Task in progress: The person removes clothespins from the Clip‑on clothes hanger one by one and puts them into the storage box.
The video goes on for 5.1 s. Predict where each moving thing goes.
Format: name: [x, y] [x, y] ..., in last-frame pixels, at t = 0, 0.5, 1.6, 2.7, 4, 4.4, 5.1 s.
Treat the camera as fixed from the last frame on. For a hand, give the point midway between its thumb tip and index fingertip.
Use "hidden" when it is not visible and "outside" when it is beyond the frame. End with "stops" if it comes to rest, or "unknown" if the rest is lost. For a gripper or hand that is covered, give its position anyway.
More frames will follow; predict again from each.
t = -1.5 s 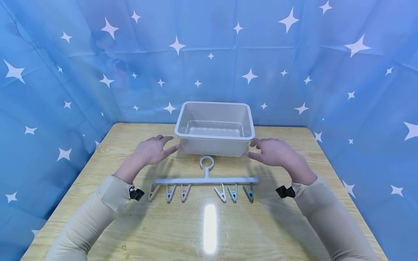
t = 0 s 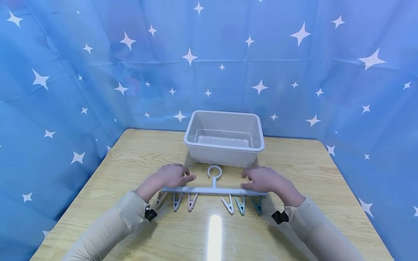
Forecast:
white clip-on clothes hanger: [214, 191] [214, 190] [215, 192] [214, 182] [207, 153] [201, 148] [200, 144]
dark teal clothespin: [257, 207] [257, 206] [260, 210] [264, 197] [259, 156] [255, 148] [259, 143]
light turquoise clothespin: [241, 206] [240, 206] [242, 209] [247, 198] [240, 160] [238, 152] [239, 147]
white clothespin: [229, 205] [227, 205] [229, 208] [231, 198] [225, 164] [223, 157] [222, 153]
left hand: [197, 177] [198, 186] [206, 194] [204, 184] [194, 160] [190, 155] [189, 152]
right hand: [247, 183] [248, 193] [254, 192] [255, 182] [263, 137] [262, 142] [260, 137]

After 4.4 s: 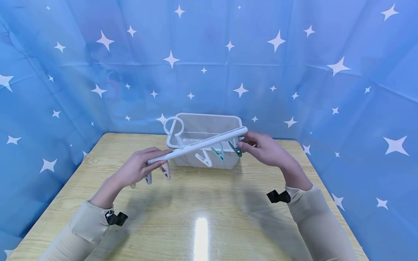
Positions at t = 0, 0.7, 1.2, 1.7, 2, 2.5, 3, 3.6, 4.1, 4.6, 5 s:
white clip-on clothes hanger: [184, 150] [182, 147] [183, 146] [183, 145] [182, 144] [182, 145] [181, 143] [176, 138] stops
dark teal clothespin: [236, 149] [240, 144] [241, 144] [243, 138] [244, 135] [246, 126] [244, 125] [242, 125] [240, 127] [237, 129] [235, 133]
light turquoise clothespin: [219, 153] [220, 149] [221, 149] [221, 146] [221, 145] [218, 146] [218, 144] [213, 136] [211, 134] stops
white clothespin: [205, 159] [204, 155] [204, 155] [203, 154] [203, 153] [201, 155] [200, 151] [197, 145] [195, 143] stops
left hand: [172, 158] [171, 155] [171, 155] [171, 154] [171, 153] [171, 154] [170, 153] [167, 150] stops
right hand: [243, 143] [241, 138] [241, 138] [244, 135] [245, 131] [247, 126] [246, 125] [244, 125] [242, 125] [240, 128] [238, 132]

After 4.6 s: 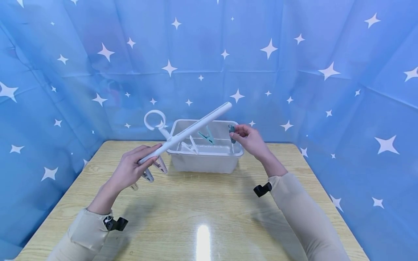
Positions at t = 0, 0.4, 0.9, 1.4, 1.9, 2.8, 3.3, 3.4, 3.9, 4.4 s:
dark teal clothespin: [233, 133] [231, 136] [230, 138] [230, 141] [223, 150] stops
right hand: [236, 132] [234, 135] [234, 138] [234, 140] [235, 138] [230, 134] [228, 134] [228, 133] [225, 133] [220, 133]

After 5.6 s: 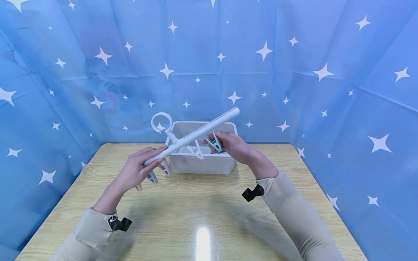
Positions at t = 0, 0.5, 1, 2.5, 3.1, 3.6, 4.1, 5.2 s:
light turquoise clothespin: [214, 144] [214, 141] [215, 138] [213, 128] [219, 128] stops
white clothespin: [197, 152] [196, 150] [195, 149] [194, 148] [195, 152] [194, 148] [193, 146] [192, 145]
right hand: [214, 138] [215, 135] [216, 132] [217, 130] [219, 131] [218, 129] [219, 128] [222, 129]

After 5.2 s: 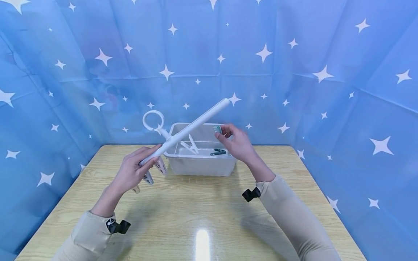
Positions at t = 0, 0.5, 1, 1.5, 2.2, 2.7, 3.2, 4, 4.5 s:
light turquoise clothespin: [218, 130] [218, 131] [220, 133] [221, 134] [222, 135] [223, 136] [211, 154] stops
right hand: [222, 131] [223, 133] [224, 135] [225, 137] [227, 138] [227, 139] [227, 137] [223, 133] [218, 133]

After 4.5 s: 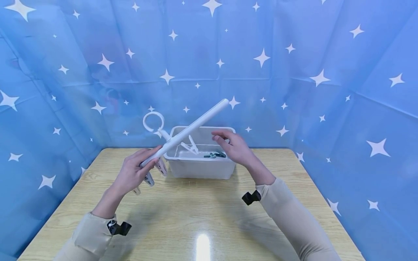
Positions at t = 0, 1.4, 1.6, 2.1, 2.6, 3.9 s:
white clip-on clothes hanger: [172, 143] [176, 141] [176, 141] [178, 142] stops
white clothespin: [192, 147] [196, 145] [196, 145] [198, 146] [201, 147] [204, 144]
left hand: [164, 155] [168, 154] [169, 154] [170, 154] stops
right hand: [218, 136] [206, 139] stops

